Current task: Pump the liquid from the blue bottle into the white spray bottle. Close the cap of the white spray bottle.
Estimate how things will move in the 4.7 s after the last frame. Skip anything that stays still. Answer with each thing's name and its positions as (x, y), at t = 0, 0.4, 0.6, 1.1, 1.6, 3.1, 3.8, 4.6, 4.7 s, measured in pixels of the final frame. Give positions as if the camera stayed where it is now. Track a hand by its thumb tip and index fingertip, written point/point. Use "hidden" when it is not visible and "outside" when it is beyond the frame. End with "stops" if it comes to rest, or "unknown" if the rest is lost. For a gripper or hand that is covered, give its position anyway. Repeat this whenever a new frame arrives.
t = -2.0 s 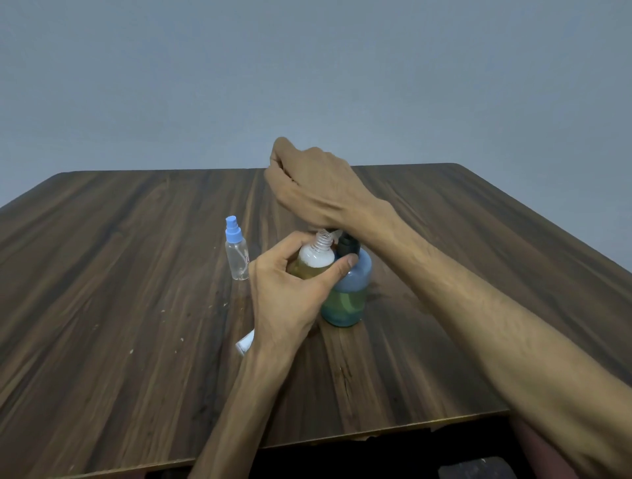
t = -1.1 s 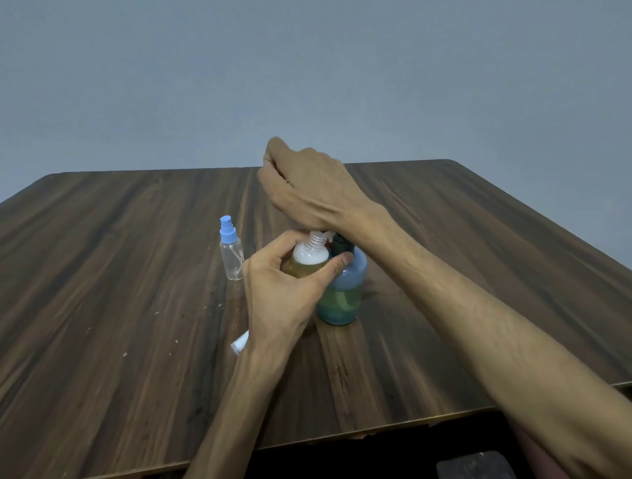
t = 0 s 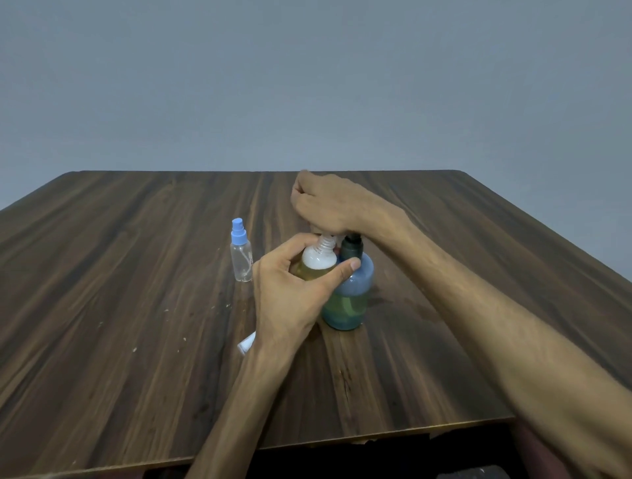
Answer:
small bottle of yellow liquid: (314, 265) (315, 264) (315, 263) (314, 264) (314, 265) (307, 264) (204, 275) (209, 271) (209, 271)
white spray cap with tube: (247, 344) (247, 344) (247, 344) (247, 344) (247, 344) (247, 344) (255, 340) (252, 133) (245, 128)
left hand: (352, 264)/(334, 249) (351, 263)/(333, 248) (351, 264)/(333, 249) (352, 263)/(334, 247) (352, 263)/(334, 248) (347, 259)/(324, 234) (225, 260)/(226, 237) (216, 271)/(220, 225) (218, 271)/(218, 225)
right hand: (296, 193)/(297, 202) (293, 192)/(295, 201) (292, 191)/(296, 199) (293, 192)/(297, 200) (295, 184)/(298, 192) (395, 214)/(385, 218) (272, 345)/(253, 335) (250, 151)/(258, 146) (242, 148)/(248, 143)

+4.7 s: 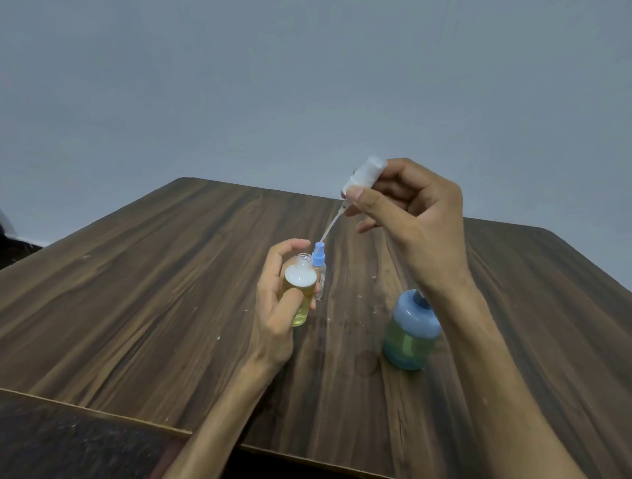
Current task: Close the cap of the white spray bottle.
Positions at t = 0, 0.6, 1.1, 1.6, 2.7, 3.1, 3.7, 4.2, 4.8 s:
small bottle of yellow liquid: (299, 286) (303, 289) (303, 291) (296, 297) (302, 300) (308, 297) (317, 299) (318, 300) (321, 304)
white spray cap with tube: (363, 178) (360, 193) (328, 235) (312, 257) (322, 266) (324, 263) (334, 262) (335, 263) (337, 275)
left hand: (308, 289)/(312, 248) (309, 291)/(314, 249) (309, 289)/(315, 245) (307, 289)/(306, 246) (311, 303)/(316, 253) (315, 302)/(315, 252) (323, 315)/(323, 252) (323, 313)/(323, 250) (328, 313)/(326, 254)
right hand: (355, 193)/(359, 188) (352, 206)/(358, 201) (324, 251)/(325, 243) (313, 272)/(309, 266) (318, 274)/(326, 275) (321, 274)/(317, 265) (317, 268)/(346, 277) (319, 271)/(357, 280) (341, 285)/(329, 282)

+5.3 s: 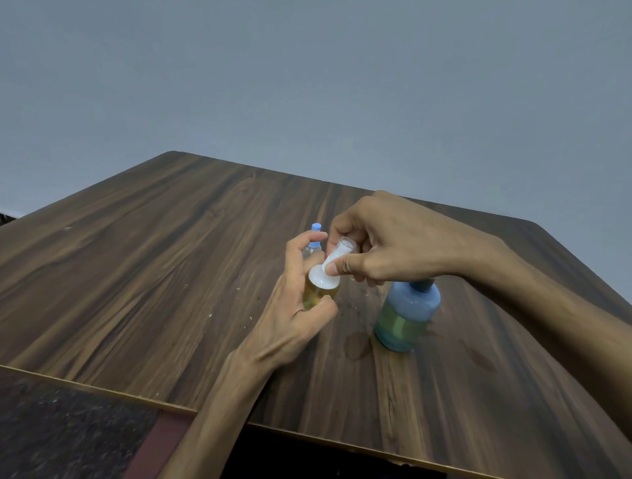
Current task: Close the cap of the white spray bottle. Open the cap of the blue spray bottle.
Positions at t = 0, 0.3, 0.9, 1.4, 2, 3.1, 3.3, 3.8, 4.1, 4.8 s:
small bottle of yellow liquid: (321, 285) (324, 283) (332, 283) (305, 277) (300, 268) (341, 272) stops
white spray cap with tube: (339, 255) (339, 252) (335, 252) (300, 245) (295, 238) (314, 237) stops
small clear bottle with sticker: (309, 255) (309, 255) (309, 255) (309, 255) (315, 270) (363, 328) (376, 325) (379, 326) (384, 322) (373, 322)
blue spray cap with tube: (315, 236) (315, 236) (315, 236) (315, 236) (319, 247) (353, 288) (377, 285) (329, 245) (321, 284) (329, 308)
left hand: (326, 299)/(330, 241) (329, 298)/(329, 246) (332, 289)/(325, 252) (303, 278)/(298, 263) (286, 273)/(294, 254) (377, 298)/(350, 295) (394, 293)/(392, 288) (334, 250)/(332, 246) (317, 289)/(321, 277) (352, 311)/(357, 290)
right hand: (331, 263)/(341, 266) (333, 257)/(346, 266) (333, 259)/(339, 263) (307, 271)/(321, 240) (307, 274)/(321, 270) (351, 340)/(361, 319) (364, 334)/(370, 312) (365, 335)/(382, 321) (372, 335)/(387, 316) (359, 333)/(378, 316)

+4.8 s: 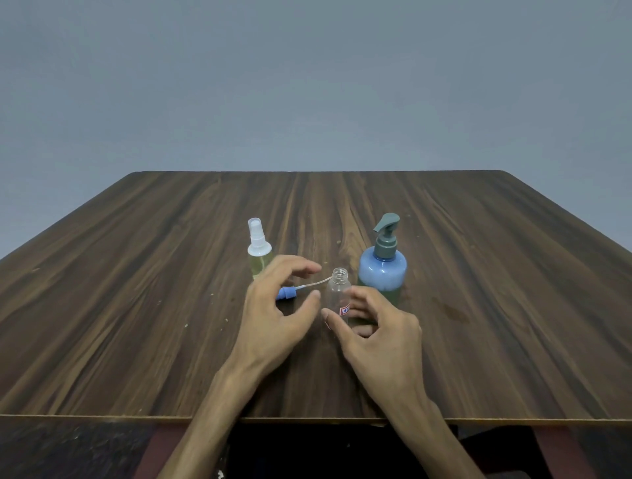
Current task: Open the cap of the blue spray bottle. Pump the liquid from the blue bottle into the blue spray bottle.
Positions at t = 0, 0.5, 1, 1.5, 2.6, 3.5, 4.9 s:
small clear bottle with sticker: (340, 299) (332, 281) (345, 258) (355, 262) (360, 264) (344, 246) (343, 254)
left hand: (314, 292)/(317, 272) (343, 282)/(343, 270) (363, 257)/(362, 239) (373, 257)/(373, 241) (375, 263)/(376, 247) (353, 245)/(354, 230) (358, 251)/(356, 232)
right hand: (327, 312)/(343, 292) (417, 282)/(398, 272) (338, 204)/(330, 225) (354, 213)/(339, 238) (345, 213)/(333, 232) (335, 197)/(321, 216) (297, 189)/(319, 245)

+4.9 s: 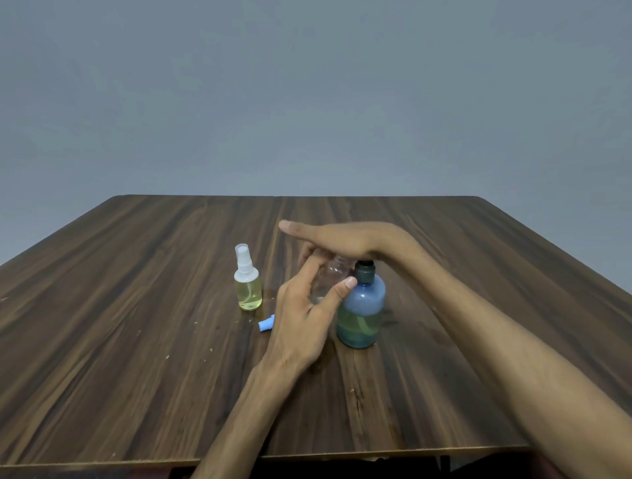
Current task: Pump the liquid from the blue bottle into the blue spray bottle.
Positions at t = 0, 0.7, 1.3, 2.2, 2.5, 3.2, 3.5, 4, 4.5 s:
left hand: (345, 277)/(343, 257) (344, 274)/(342, 258) (344, 274)/(339, 260) (345, 277)/(339, 263) (345, 277)/(339, 268) (341, 276)/(335, 255) (343, 274)/(338, 253) (351, 273)/(340, 258) (340, 282)/(342, 275)
right hand: (284, 216)/(306, 270) (285, 219)/(301, 251) (288, 202)/(299, 248) (283, 206)/(304, 243) (277, 212)/(301, 242) (280, 211)/(291, 252) stops

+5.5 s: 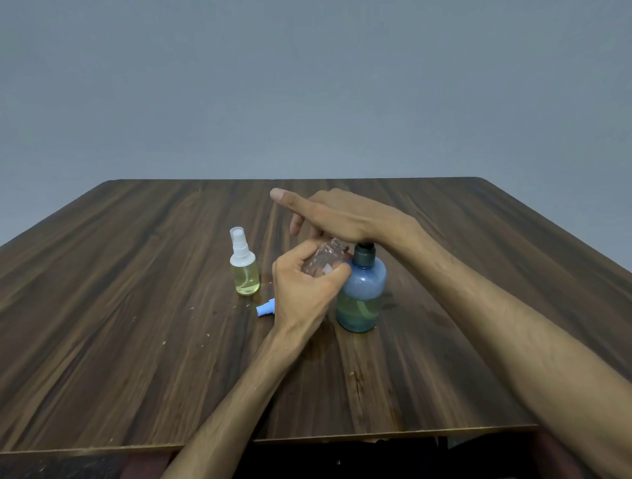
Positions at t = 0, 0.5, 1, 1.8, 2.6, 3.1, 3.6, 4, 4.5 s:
right hand: (277, 186)/(294, 235) (275, 188)/(305, 249) (273, 186)/(302, 240) (269, 196)/(299, 237) (290, 182)/(309, 226) (294, 176)/(309, 220) (293, 182)/(315, 230) (295, 179)/(312, 225) (298, 184)/(312, 218)

